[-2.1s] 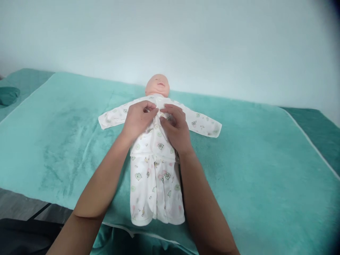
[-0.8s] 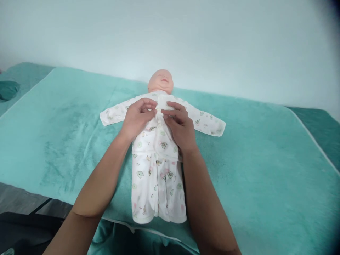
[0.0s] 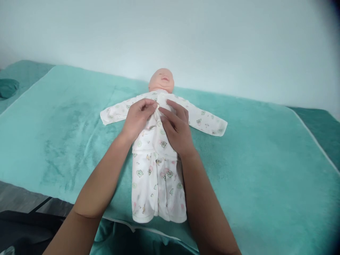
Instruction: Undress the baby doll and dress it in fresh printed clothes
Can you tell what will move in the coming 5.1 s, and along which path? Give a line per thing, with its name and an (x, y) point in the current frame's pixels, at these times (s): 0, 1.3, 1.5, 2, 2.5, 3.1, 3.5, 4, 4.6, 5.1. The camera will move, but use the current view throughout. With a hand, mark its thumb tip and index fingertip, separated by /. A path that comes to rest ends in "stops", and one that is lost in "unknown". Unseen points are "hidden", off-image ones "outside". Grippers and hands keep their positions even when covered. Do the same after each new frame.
white printed baby shirt: (159, 124) (159, 125) (158, 125) (161, 125) (159, 126) (159, 135) stops
white printed baby pants: (158, 186) (158, 186) (158, 186) (158, 186) (158, 186) (158, 186) (156, 183) (157, 177) (156, 180) (154, 177)
left hand: (157, 105)/(158, 107) (107, 120)/(101, 110) (107, 123)/(104, 112) (92, 118)/(97, 109) (110, 122)/(106, 110) (131, 204)/(133, 189) (144, 201)/(140, 184) (133, 203)/(131, 187) (131, 217)/(133, 202) (118, 224)/(123, 219)
right hand: (163, 118)/(157, 109) (206, 124)/(212, 122) (219, 128)/(226, 130) (234, 117)/(233, 113) (198, 124)/(203, 113) (177, 201)/(175, 185) (163, 210)/(173, 200) (175, 207)/(173, 200) (185, 225)/(184, 222) (180, 222)/(180, 208)

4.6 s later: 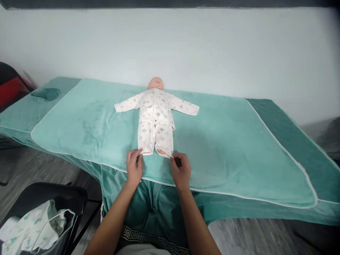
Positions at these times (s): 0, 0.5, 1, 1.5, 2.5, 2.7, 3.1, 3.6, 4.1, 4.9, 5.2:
teal-patterned white baby clothes: (35, 227) (35, 227) (35, 227) (35, 227) hidden hidden (146, 135) (199, 129) (203, 129) stops
left hand: (142, 155)/(142, 149) (134, 161)/(136, 161) (146, 178)/(149, 177) (90, 185)/(87, 181) unknown
right hand: (173, 158)/(173, 157) (170, 155)/(170, 150) (172, 160)/(169, 156) (148, 187)/(142, 186) (146, 187)/(138, 181) (137, 195)/(131, 164) (149, 146)/(152, 125) (192, 135)/(198, 122) (162, 90)/(159, 86) (160, 92)/(157, 89) (161, 92)/(158, 89)

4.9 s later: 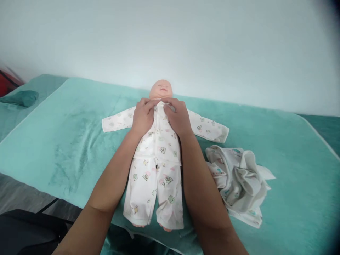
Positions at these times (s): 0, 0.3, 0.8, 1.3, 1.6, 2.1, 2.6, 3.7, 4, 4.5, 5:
white printed baby shirt: (160, 132) (160, 132) (159, 133) (159, 133) (160, 133) (159, 133) (160, 133) (159, 137) (159, 137) (160, 137) (171, 134)
left hand: (152, 106)/(162, 102) (153, 106)/(163, 103) (152, 112)/(158, 111) (160, 118)/(160, 115) (158, 118)/(158, 118) (159, 117)/(159, 118) (157, 116)/(163, 116) (157, 132)/(155, 132) (161, 133)/(155, 132) (162, 132)/(151, 132) (138, 113)/(132, 116)
right hand: (166, 107)/(161, 102) (167, 106)/(163, 102) (164, 108)/(163, 109) (163, 109)/(160, 110) (161, 109)/(160, 109) (163, 108)/(162, 109) (162, 106)/(161, 109) (155, 121)/(158, 121) (156, 120)/(157, 120) (157, 116)/(159, 117) (176, 97)/(175, 107)

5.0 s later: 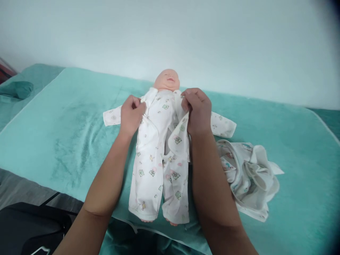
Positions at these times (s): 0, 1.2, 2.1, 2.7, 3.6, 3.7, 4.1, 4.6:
baby doll: (164, 120) (164, 120) (164, 120) (164, 120) (177, 114) (178, 114) (169, 119) (164, 118)
white printed baby shirt: (178, 127) (192, 134) (132, 121) (130, 120) (139, 122) (139, 123) (134, 121) (134, 121)
left hand: (142, 105)/(136, 109) (144, 106)/(151, 99) (133, 103)/(134, 101) (129, 103)/(132, 109) (125, 103)/(130, 104) (124, 105)/(129, 104) (130, 106)/(128, 90) (120, 110)/(124, 100)
right hand: (187, 86)/(184, 99) (185, 110)/(178, 100) (139, 103)/(139, 103) (143, 112)/(143, 107) (162, 96)/(160, 93) (161, 94)/(161, 91) (150, 100)/(149, 96) (164, 91)/(157, 91)

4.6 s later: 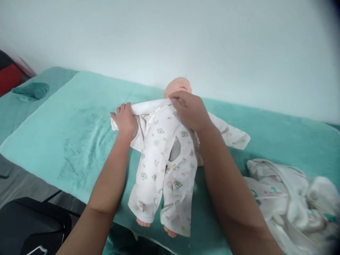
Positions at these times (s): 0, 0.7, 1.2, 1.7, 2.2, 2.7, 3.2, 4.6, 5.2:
baby doll: (172, 126) (178, 126) (171, 120) (161, 115) (165, 124) stops
white printed baby shirt: (141, 130) (206, 142) (207, 141) (202, 135) (201, 144) stops
white printed baby pants: (165, 166) (165, 166) (165, 166) (165, 166) (162, 167) (161, 175) (159, 176) (155, 190) (159, 188)
left hand: (128, 114)/(132, 104) (181, 115)/(187, 113) (201, 119)/(202, 117) (189, 103)/(196, 97) (176, 109)/(175, 104) (176, 118)/(168, 121) (154, 142)/(146, 141) (144, 226)/(141, 172) (147, 204)/(147, 184)
right hand: (174, 99)/(167, 99) (213, 122)/(211, 112) (217, 121)/(213, 113) (226, 122)/(227, 115) (193, 120)/(189, 113) (173, 131)/(178, 121) (177, 157)/(182, 153) (157, 237)/(171, 181) (164, 208)/(175, 189)

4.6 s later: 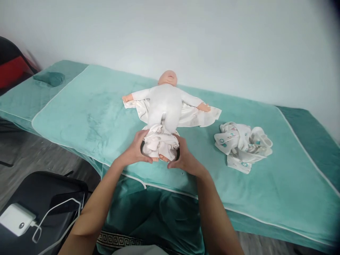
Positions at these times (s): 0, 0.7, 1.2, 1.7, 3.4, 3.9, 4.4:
baby doll: (165, 103) (165, 103) (165, 103) (165, 103) (165, 103) (161, 95) (117, 83)
white printed baby pants: (160, 143) (163, 145) (168, 163) (152, 170) (132, 132) stops
left hand: (154, 161)/(151, 131) (155, 152)/(155, 140) (151, 165)/(153, 155) (133, 160)/(135, 148) (149, 130)/(150, 121) (157, 102)/(155, 103) (110, 92)/(113, 93)
right hand: (164, 164)/(172, 134) (167, 153)/(174, 142) (178, 170)/(177, 160) unknown

